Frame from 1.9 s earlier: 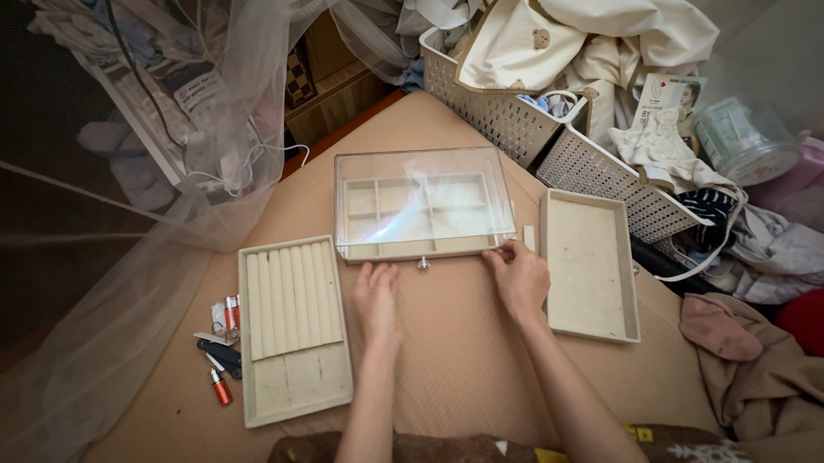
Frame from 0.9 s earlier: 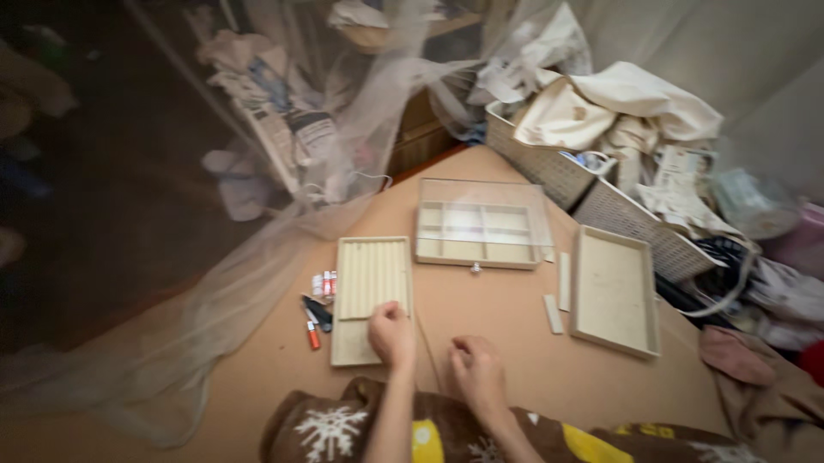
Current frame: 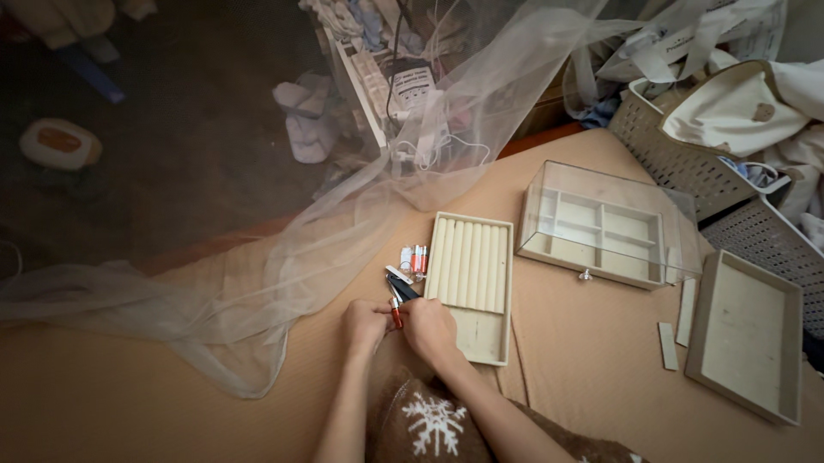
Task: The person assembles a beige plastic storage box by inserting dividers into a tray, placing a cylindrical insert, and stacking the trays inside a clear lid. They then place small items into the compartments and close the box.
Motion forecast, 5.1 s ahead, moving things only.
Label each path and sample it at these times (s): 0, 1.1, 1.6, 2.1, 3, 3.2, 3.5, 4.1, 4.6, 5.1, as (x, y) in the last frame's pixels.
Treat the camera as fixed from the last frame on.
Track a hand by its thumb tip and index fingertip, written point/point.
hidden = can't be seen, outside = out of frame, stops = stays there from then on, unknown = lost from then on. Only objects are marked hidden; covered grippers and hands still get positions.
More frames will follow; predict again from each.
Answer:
plain beige drawer tray: (749, 334) (749, 334) (749, 334) (749, 334) (629, 365) (642, 359) (628, 359) (648, 369) (643, 373) (648, 382)
small orange and silver cylinder: (397, 314) (610, 266) stops
left hand: (389, 321)/(394, 311) (603, 280)/(611, 265) (601, 303)/(603, 285) (631, 413)/(630, 404) (586, 360)/(574, 328) (592, 342)/(577, 312) (581, 335)/(570, 327) (561, 354)/(555, 346) (553, 364)/(552, 346) (562, 365)/(556, 344)
right hand: (404, 316)/(400, 317) (618, 270)/(614, 266) (669, 317)/(674, 310) (710, 408)/(722, 392) (721, 388)/(722, 372) (770, 408)/(755, 398) (727, 406)/(701, 405) (776, 407)/(744, 410) (754, 407)/(738, 408) (739, 417)/(725, 416)

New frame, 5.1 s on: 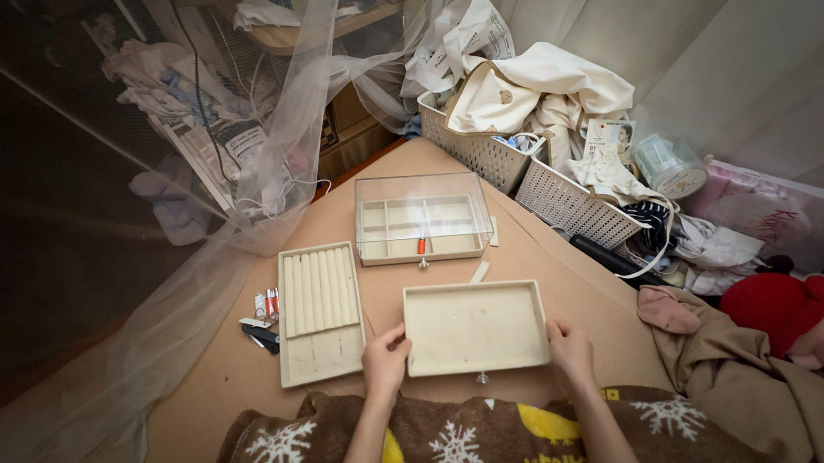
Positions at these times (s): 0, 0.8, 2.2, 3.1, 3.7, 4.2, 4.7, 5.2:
beige ring-roll tray: (321, 313) (316, 316) (422, 277) (445, 295) (468, 315) (469, 330) (432, 306) (425, 301)
plain beige drawer tray: (475, 327) (476, 330) (492, 343) (451, 373) stops
long beige divider strip: (480, 271) (480, 271) (480, 271) (480, 271) (480, 271) (480, 271) (508, 277) (532, 281)
left hand: (409, 342)/(403, 326) (364, 363)/(371, 364) (360, 336)/(371, 329) (382, 339)/(389, 330) (410, 336)/(392, 311) (386, 337)/(385, 340) (349, 332)/(357, 324) (347, 333)/(357, 327)
right hand: (550, 324)/(547, 327) (544, 322)/(544, 317) (552, 345)/(554, 334) (532, 333)/(521, 338) (545, 329)/(525, 333) (561, 318)/(550, 313) (522, 298)/(514, 295) (473, 309)/(480, 296)

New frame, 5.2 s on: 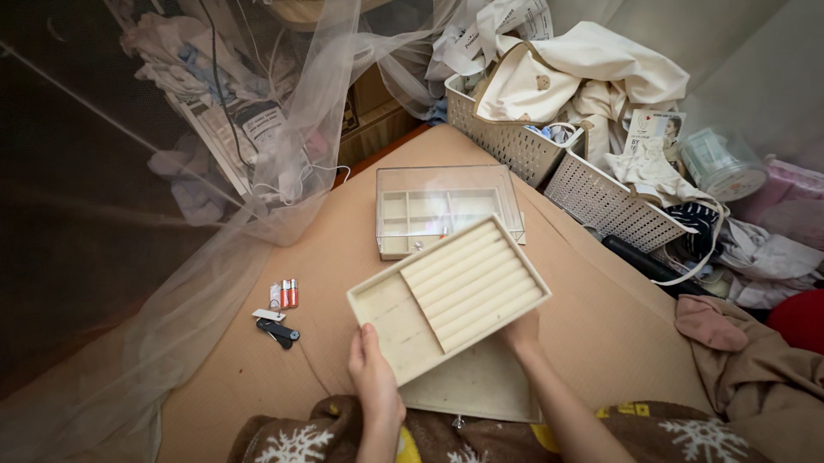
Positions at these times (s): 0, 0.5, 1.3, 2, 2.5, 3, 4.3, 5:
beige ring-roll tray: (448, 300) (485, 320) (488, 324) (488, 324) (488, 324) (484, 326) (464, 321) (470, 320)
long beige divider strip: (562, 284) (585, 292) (453, 313) (454, 314) (457, 320) (460, 329) (437, 320) (444, 322)
left hand: (365, 328)/(375, 321) (407, 319)/(414, 316) (452, 324)/(443, 323) (456, 326)/(452, 332) (463, 327)/(457, 330) (411, 329)/(406, 330) (387, 316)/(383, 310) (395, 321)/(393, 315)
right hand: (493, 308)/(501, 294) (579, 307)/(581, 309) (457, 345)/(460, 338) (467, 347)/(469, 340) (501, 325)/(500, 323) (559, 313)/(557, 316) (521, 309)/(528, 318) (565, 301)/(566, 303)

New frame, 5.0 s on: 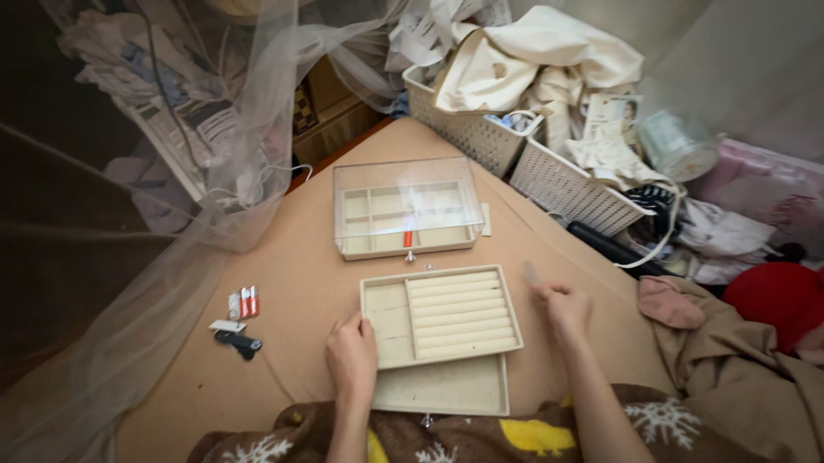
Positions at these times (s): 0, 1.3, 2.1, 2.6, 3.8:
beige ring-roll tray: (439, 315) (480, 324) (480, 324) (480, 324) (473, 327)
long beige divider strip: (411, 319) (445, 328) stops
short beige divider strip: (532, 277) (453, 314) (422, 308) (423, 311) hidden
left hand: (364, 320)/(363, 314) (410, 312)/(407, 304) (412, 313)/(413, 304) (405, 313)/(408, 311) (452, 283)/(446, 277)
right hand: (538, 288)/(539, 289) (463, 328)/(468, 325) (437, 309)/(435, 306) (438, 313)/(436, 308) (494, 233)/(493, 225)

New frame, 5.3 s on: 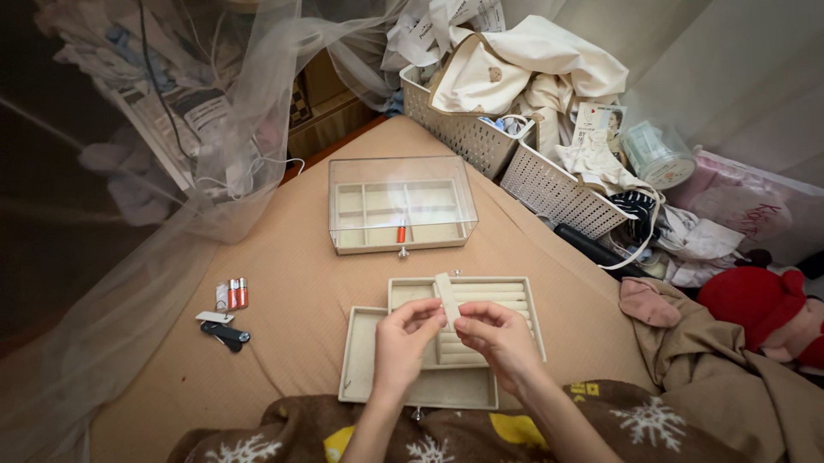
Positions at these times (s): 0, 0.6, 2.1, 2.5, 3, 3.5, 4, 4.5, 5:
beige ring-roll tray: (465, 322) (465, 322) (465, 322) (463, 322) (467, 325) (465, 318) (469, 291) (440, 308) (466, 307)
long beige divider strip: (431, 326) (431, 326) (431, 326) (434, 326) (437, 326) (446, 280) (499, 275) (472, 311) (492, 310)
short beige divider strip: hidden hidden (416, 313) (416, 309) (420, 311) (421, 261) (525, 273) (498, 319) (525, 318)
short beige divider strip: (447, 298) (434, 310) (414, 342) (427, 338) (430, 341) (449, 252) (510, 245) (492, 288) (520, 284)
left hand: (439, 319)/(438, 304) (435, 316)/(439, 310) (397, 348)/(404, 340) (415, 341)/(418, 340) (417, 343)/(417, 334) (389, 313)/(388, 309) (416, 341)/(404, 318) (375, 332)/(372, 307) (381, 325)/(383, 306)
right hand: (462, 321)/(461, 313) (452, 326)/(452, 309) (429, 348)/(423, 339) (475, 288)/(472, 279) (458, 274)/(454, 268) (510, 282)/(498, 286) (505, 340)/(499, 334) (541, 345)/(524, 337) (567, 346)/(558, 342)

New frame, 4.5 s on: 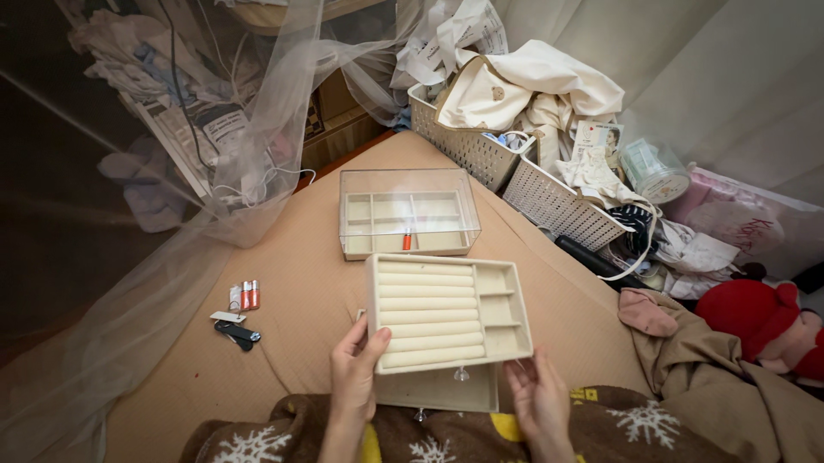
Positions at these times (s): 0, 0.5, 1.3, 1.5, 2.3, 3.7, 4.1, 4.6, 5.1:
beige ring-roll tray: (448, 311) (473, 310) (478, 310) (465, 313) (419, 281) (417, 260) (415, 260) (434, 274) (431, 264)
clear storage box with compartment drawer: (408, 212) (408, 212) (408, 212) (408, 212) (408, 212) (423, 193) (423, 195) (427, 202) (424, 205)
long beige divider strip: (480, 310) (499, 309) (497, 310) (489, 313) (441, 270) (436, 251) (436, 246) (453, 251) (450, 249)
short beige divider strip: (502, 324) (528, 324) (536, 322) (521, 326) (466, 284) (462, 278) (463, 281) (482, 280) (477, 276)
short beige divider strip: (497, 293) (524, 289) (527, 284) (516, 293) (458, 263) (461, 253) (460, 254) (474, 254) (473, 250)
left hand: (386, 332)/(382, 309) (391, 326)/(393, 309) (391, 337)/(402, 331) (380, 327)/(375, 317) (346, 294)/(345, 293) (352, 256)/(347, 249) (361, 236)/(349, 205) (367, 249)/(358, 250) (362, 249)/(350, 216)
right hand: (543, 351)/(527, 343) (568, 352)/(559, 348) (584, 353)/(580, 343) (559, 356)/(551, 349) (500, 291)/(490, 296) (489, 293)/(486, 291) (488, 287)/(486, 272) (501, 281)/(499, 270) (496, 283)/(499, 277)

